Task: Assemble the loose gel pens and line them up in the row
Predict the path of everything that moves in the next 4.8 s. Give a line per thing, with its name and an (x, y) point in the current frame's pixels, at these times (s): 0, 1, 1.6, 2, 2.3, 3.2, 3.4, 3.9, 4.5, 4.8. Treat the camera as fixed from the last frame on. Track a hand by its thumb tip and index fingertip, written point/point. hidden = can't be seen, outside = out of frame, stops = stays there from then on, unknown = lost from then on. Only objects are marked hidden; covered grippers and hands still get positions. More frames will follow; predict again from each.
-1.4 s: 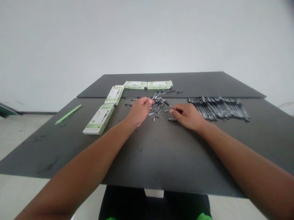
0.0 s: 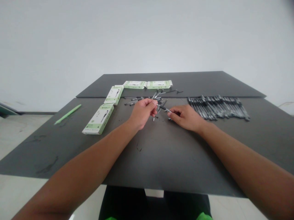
left hand: (159, 102)/(157, 105) (159, 107)/(158, 104) (159, 110)/(159, 105) (160, 107)/(159, 105) (161, 105)/(157, 110) (161, 106)/(157, 111) stops

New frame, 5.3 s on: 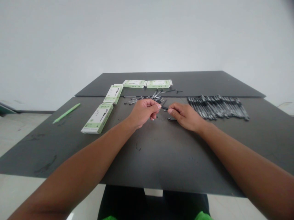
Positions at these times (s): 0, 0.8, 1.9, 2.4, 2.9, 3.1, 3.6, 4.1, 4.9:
black and clear gel pen: (169, 110) (170, 108) (172, 102) (171, 104) (170, 106) (170, 107) stops
clear pen cap with black clip: (171, 119) (171, 119) (169, 118) (161, 109) (154, 99) (155, 100) (159, 103) (161, 105) (161, 105)
left hand: (163, 106)/(158, 109) (162, 102)/(158, 107) (169, 121)/(169, 125) (162, 114)/(167, 112) (154, 98)/(152, 98) (155, 98)/(153, 99) (159, 100)/(156, 102) (161, 102)/(157, 104) (162, 102)/(158, 104)
right hand: (168, 110)/(171, 114) (169, 108)/(173, 114) (173, 103)/(175, 109) (172, 105)/(174, 110) (171, 106)/(173, 112) (170, 107)/(173, 113) (168, 108)/(171, 113) stops

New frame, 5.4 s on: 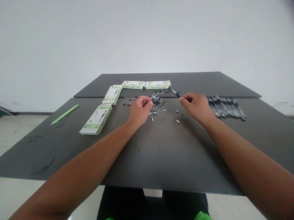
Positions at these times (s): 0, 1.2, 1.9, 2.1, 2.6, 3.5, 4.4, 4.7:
black and clear gel pen: (179, 97) (185, 107) (185, 107) (185, 106) hidden hidden hidden hidden
clear pen cap with black clip: (173, 90) (185, 100) (185, 99) (185, 99) hidden hidden hidden hidden
left hand: (152, 103)/(152, 102) (154, 106)/(155, 104) (153, 107)/(154, 105) (153, 107)/(154, 105) (153, 106)/(153, 105) (163, 95)/(163, 94) (159, 104)/(159, 105) (158, 105)/(159, 104)
right hand: (180, 99)/(182, 104) (189, 105)/(188, 106) (188, 104)/(188, 105) (186, 103)/(186, 105) (174, 110)/(173, 112) stops

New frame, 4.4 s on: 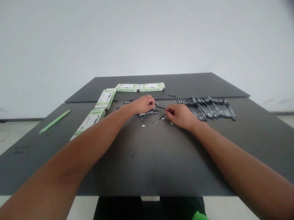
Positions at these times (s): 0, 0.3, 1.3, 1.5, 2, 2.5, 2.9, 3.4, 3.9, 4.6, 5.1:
clear pen barrel with black grip: hidden hidden (157, 108) (159, 106) (170, 103) (169, 104) (169, 104) (169, 107) (168, 105) (165, 108) (164, 114)
thin gel ink refill: (159, 119) (159, 119) (159, 119) (159, 119) (162, 117) (162, 117) (162, 116) (162, 108) (164, 108) (142, 97) (143, 99)
left hand: (154, 107)/(153, 108) (153, 108)/(153, 107) (157, 103)/(155, 99) (157, 104)/(155, 102) (159, 113)/(155, 117) (159, 119)/(159, 118) (157, 118)/(159, 118) (157, 113)/(160, 111) (160, 113)/(163, 111) (146, 100)/(145, 96) (145, 100)/(142, 98)
right hand: (167, 113)/(167, 115) (167, 113)/(167, 114) (157, 116)/(155, 106) (159, 114)/(157, 107) (168, 109)/(168, 104) (168, 109)/(167, 105) (168, 109)/(167, 105) (166, 110)/(167, 108) (162, 108)/(167, 106) (162, 112)/(161, 109) (165, 119)/(162, 120)

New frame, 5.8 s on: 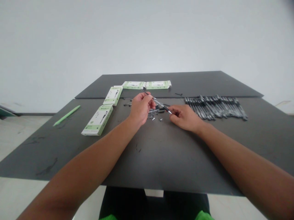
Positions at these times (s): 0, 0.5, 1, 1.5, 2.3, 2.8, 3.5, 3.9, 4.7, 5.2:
clear pen barrel with black grip: (170, 112) (170, 112) (170, 111) (171, 110) (176, 105) (175, 106) (171, 111) stops
thin gel ink refill: (151, 97) (152, 98) (156, 99) (163, 105) hidden hidden hidden hidden hidden hidden
small silver pen tip cone: (161, 120) (161, 120) (161, 120) (161, 120) (163, 121) (162, 118) (156, 100) (158, 102) (161, 105) (162, 106)
left hand: (153, 97)/(151, 95) (153, 97)/(151, 96) (162, 102)/(159, 102) (162, 103)/(159, 101) (163, 120)/(161, 122) (162, 117)/(161, 118) (158, 99)/(157, 101) (159, 101)/(159, 103) (163, 104)/(161, 108) (164, 105)/(162, 107)
right hand: (172, 117)/(169, 118) (171, 118)/(168, 118) (168, 115)/(167, 116) (168, 112)/(168, 115) (173, 106)/(174, 109) (172, 107)/(173, 110) (169, 112)/(170, 115) (168, 114)/(169, 116) stops

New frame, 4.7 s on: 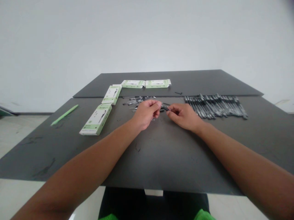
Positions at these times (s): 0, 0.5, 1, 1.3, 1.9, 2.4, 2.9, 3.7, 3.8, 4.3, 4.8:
right hand: (167, 113)/(169, 116) (168, 112)/(169, 117) (167, 113)/(170, 110) (167, 112)/(170, 112) (167, 113)/(169, 110) (167, 109)/(170, 115) (166, 114)/(170, 111) (166, 115)/(169, 111) (166, 114)/(169, 112) (167, 110)/(170, 116) (166, 112)/(169, 113)

